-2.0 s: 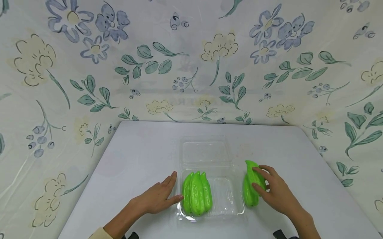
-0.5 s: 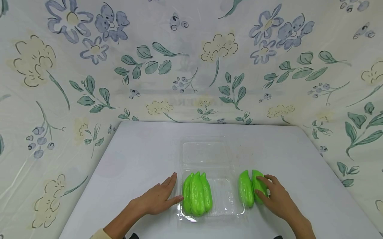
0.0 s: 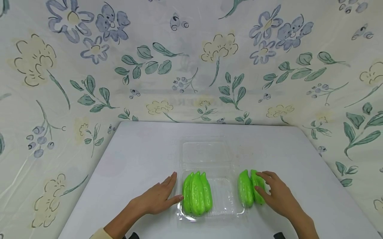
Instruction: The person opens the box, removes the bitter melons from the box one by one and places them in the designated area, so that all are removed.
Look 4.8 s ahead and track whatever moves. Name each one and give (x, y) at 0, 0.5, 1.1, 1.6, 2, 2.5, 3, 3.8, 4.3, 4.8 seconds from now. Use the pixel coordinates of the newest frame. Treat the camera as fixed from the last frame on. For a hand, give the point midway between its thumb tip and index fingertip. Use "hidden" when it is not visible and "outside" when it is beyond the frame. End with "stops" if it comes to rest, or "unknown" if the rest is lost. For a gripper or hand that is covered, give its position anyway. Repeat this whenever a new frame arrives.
green bitter melon: (197, 195) (197, 195) (197, 195) (197, 195) (197, 195) (195, 195) (197, 193) (207, 188) (226, 183) (241, 180)
right hand: (252, 181) (237, 177) (213, 179) (197, 184) (188, 188) (183, 192) (185, 191) (199, 186) (217, 181) (232, 178)

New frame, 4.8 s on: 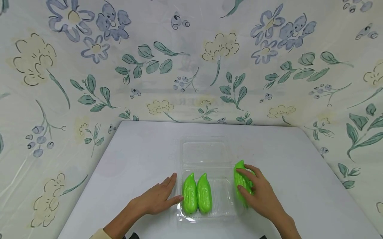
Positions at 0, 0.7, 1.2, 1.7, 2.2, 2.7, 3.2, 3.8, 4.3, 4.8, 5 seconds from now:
green bitter melon: (242, 181) (260, 179) (270, 182) (272, 182) (272, 184) (273, 188) stops
right hand: (233, 179) (251, 176) (261, 178) (263, 179) (264, 182) (263, 186) (263, 186) (261, 179) (252, 176) (241, 175) (233, 179)

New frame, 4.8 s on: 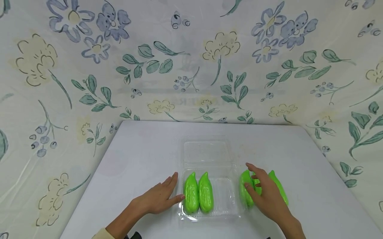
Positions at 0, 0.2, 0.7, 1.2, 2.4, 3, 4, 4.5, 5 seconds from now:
green bitter melon: (206, 193) (206, 193) (206, 193) (206, 193) (210, 190) (222, 183) (250, 172) (266, 169) (282, 171)
right hand: (242, 175) (234, 178) (218, 184) (205, 186) (202, 191) (215, 184) (244, 172) (260, 169) (275, 171)

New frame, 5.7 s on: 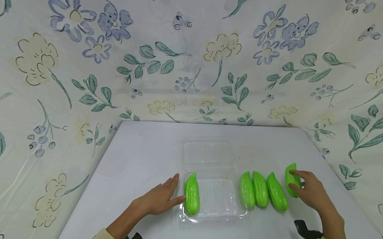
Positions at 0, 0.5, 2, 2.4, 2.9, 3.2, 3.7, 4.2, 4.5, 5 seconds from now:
green bitter melon: (293, 181) (289, 187) (292, 189) stops
right hand: (286, 178) (282, 184) (248, 176) (233, 177) (219, 185) (210, 189) (195, 191) (188, 197) (184, 200) (188, 197)

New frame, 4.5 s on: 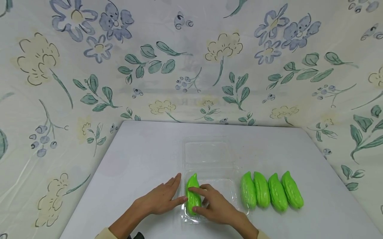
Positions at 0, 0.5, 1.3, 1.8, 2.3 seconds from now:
green bitter melon: (193, 195) (198, 193) (223, 179) (255, 168) hidden
right hand: (185, 200) (190, 197) (216, 183) (247, 172) unknown

